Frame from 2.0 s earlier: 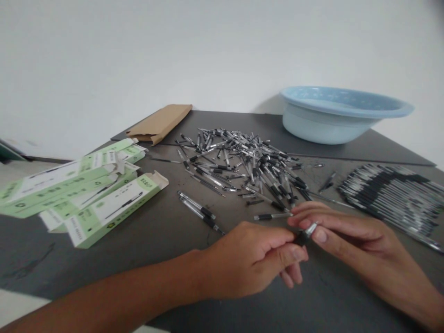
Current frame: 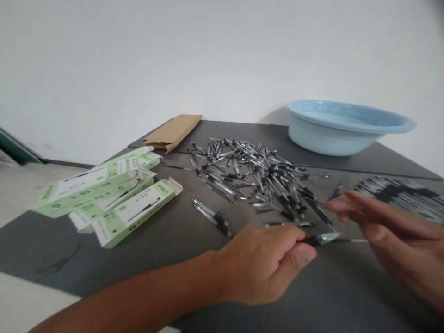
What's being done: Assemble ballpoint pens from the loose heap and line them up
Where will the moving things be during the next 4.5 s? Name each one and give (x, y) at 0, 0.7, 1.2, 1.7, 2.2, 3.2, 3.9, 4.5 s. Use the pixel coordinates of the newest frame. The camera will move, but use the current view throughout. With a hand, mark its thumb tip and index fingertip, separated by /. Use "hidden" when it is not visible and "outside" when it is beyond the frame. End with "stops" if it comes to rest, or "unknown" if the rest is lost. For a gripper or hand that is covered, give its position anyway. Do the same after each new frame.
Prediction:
clear ballpoint pen with black grip: (309, 242) (316, 242) (310, 232) (296, 222) (294, 232) (305, 232) (298, 227) (295, 230)
clear pen cap with black clip: hidden hidden hidden hidden (327, 200) (335, 214) (315, 220) (312, 223)
left hand: (318, 257)/(308, 261) (315, 265)/(307, 259) (315, 259)/(299, 253) (298, 234)/(292, 241) (296, 236)/(293, 248) (302, 239)/(299, 255) (298, 235)/(291, 246) (296, 236)/(286, 242)
right hand: (343, 223)/(335, 196) (232, 163)/(229, 162) (230, 163)/(228, 163) unknown

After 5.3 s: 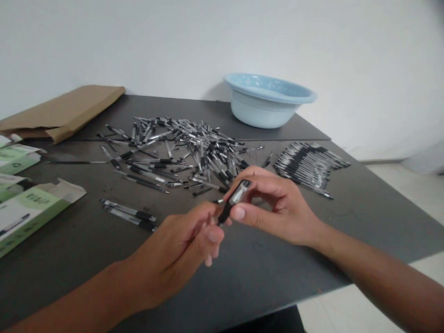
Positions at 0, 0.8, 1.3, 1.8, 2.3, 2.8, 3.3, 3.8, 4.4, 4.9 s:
clear ballpoint pen with black grip: (224, 215) (329, 193) (320, 196) (317, 197) (317, 197) (317, 198) (320, 196) (319, 192) (325, 194) (325, 194)
left hand: (226, 224)/(224, 237) (213, 217)/(224, 215) (214, 220)/(225, 221) (224, 232)/(221, 227) (225, 233)/(218, 232) (226, 234)/(218, 236) (226, 235)/(218, 238) (225, 237)/(217, 240) stops
right hand: (232, 211)/(230, 203) (299, 188)/(298, 185) (306, 193)/(298, 188) (307, 194)/(296, 188) (304, 194)/(294, 184) (305, 194)/(294, 186) (309, 192)/(297, 185) (310, 191)/(300, 186) (275, 169)/(276, 166) (241, 166)/(240, 166)

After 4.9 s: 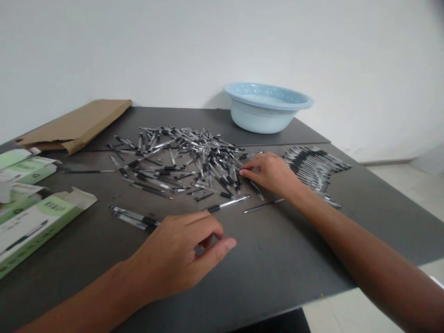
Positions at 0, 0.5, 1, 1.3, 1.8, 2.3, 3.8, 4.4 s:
clear pen barrel with black grip: hidden (246, 172) (246, 216) (222, 213) (213, 205) (212, 218) (218, 226) (217, 227)
thin black ink refill: (264, 205) (264, 205) (264, 205) (264, 205) (262, 208) (263, 208) (302, 166) (228, 220)
left hand: (226, 240)/(219, 245) (225, 235)/(217, 242) (217, 219)/(222, 212) (221, 222)/(220, 218) (216, 212)/(216, 211) (219, 222)/(220, 214) (225, 232)/(225, 228) (226, 231)/(222, 227)
right hand: (242, 171)/(241, 171) (246, 167)/(245, 167) (238, 224)/(237, 221) (256, 220)/(249, 195) (268, 208)/(264, 209) (271, 205)/(267, 207) (271, 180)/(285, 181) (281, 154)/(275, 153)

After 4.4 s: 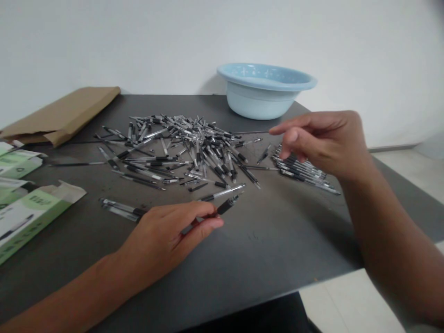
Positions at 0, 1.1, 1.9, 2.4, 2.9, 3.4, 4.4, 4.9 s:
clear pen barrel with black grip: (208, 217) (215, 214) (201, 204) (198, 205) (199, 210) (200, 213) (204, 212) (199, 215)
left hand: (217, 222)/(215, 218) (215, 221)/(222, 213) (210, 209)/(210, 201) (209, 207)/(211, 203) (211, 210)/(214, 205) (211, 213)/(214, 209) (208, 216)/(213, 212) (203, 219)/(213, 219)
right hand: (275, 138)/(270, 136) (272, 142)/(268, 138) (309, 126)/(309, 123) (303, 174)/(297, 173) (301, 175)/(295, 176) (299, 174)/(295, 174) (252, 154)/(258, 159) (248, 158)/(255, 164)

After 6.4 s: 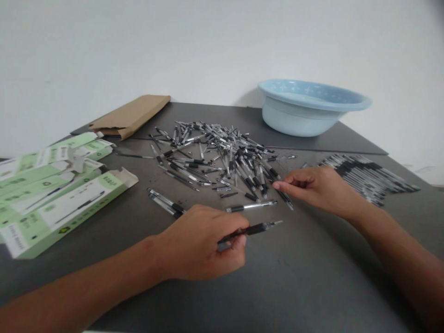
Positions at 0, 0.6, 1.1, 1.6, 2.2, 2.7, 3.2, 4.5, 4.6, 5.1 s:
clear pen barrel with black grip: (239, 234) (246, 239) (201, 228) (170, 204) (172, 216) (170, 216) (191, 230) (195, 236) stops
silver cone pen tip: hidden hidden hidden hidden hidden (189, 150) (226, 198) (218, 208) stops
left hand: (237, 239)/(239, 244) (239, 252)/(243, 252) (197, 240)/(203, 240) (162, 210)/(175, 220) (168, 223)/(172, 233) (167, 223)/(171, 234) (188, 235)/(186, 253) (190, 241)/(196, 259) stops
right hand: (277, 188)/(282, 194) (279, 182)/(284, 184) (239, 169)/(240, 164) (194, 150)/(198, 149) (193, 155)/(197, 151) (190, 151)/(194, 151) (217, 210)/(225, 198) (216, 212)/(215, 202) (215, 212)/(214, 202) (218, 216)/(216, 204)

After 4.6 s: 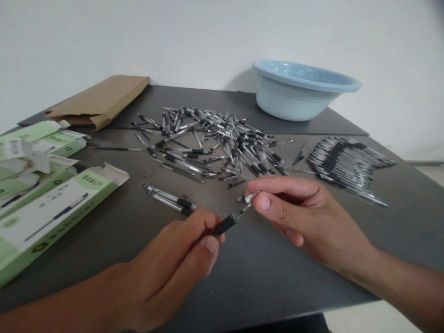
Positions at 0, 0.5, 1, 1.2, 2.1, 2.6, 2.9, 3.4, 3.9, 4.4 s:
clear pen barrel with black grip: (216, 230) (218, 230) (220, 229) (227, 227) (230, 237) (232, 239) (234, 236) (238, 248) (243, 251) (247, 257)
silver cone pen tip: (250, 197) (254, 199) (243, 210) (253, 207) (239, 204) (241, 207) (242, 204) (250, 206) stops
left hand: (217, 236)/(222, 255) (217, 237)/(221, 256) (219, 240)/(224, 250) (224, 241)/(232, 250) (237, 242)/(252, 252) (237, 244)/(252, 259) (239, 246)/(250, 261) (244, 245)/(249, 262) (252, 252)/(254, 268) (256, 259)/(261, 279)
right hand: (250, 200)/(244, 189) (254, 204)/(249, 191) (241, 219)/(238, 206) (236, 225)/(246, 207) (233, 214)/(219, 208) (237, 213)/(216, 214) (244, 236)/(215, 206) (239, 236)/(235, 221) (253, 216)/(238, 212) (253, 224)/(238, 215)

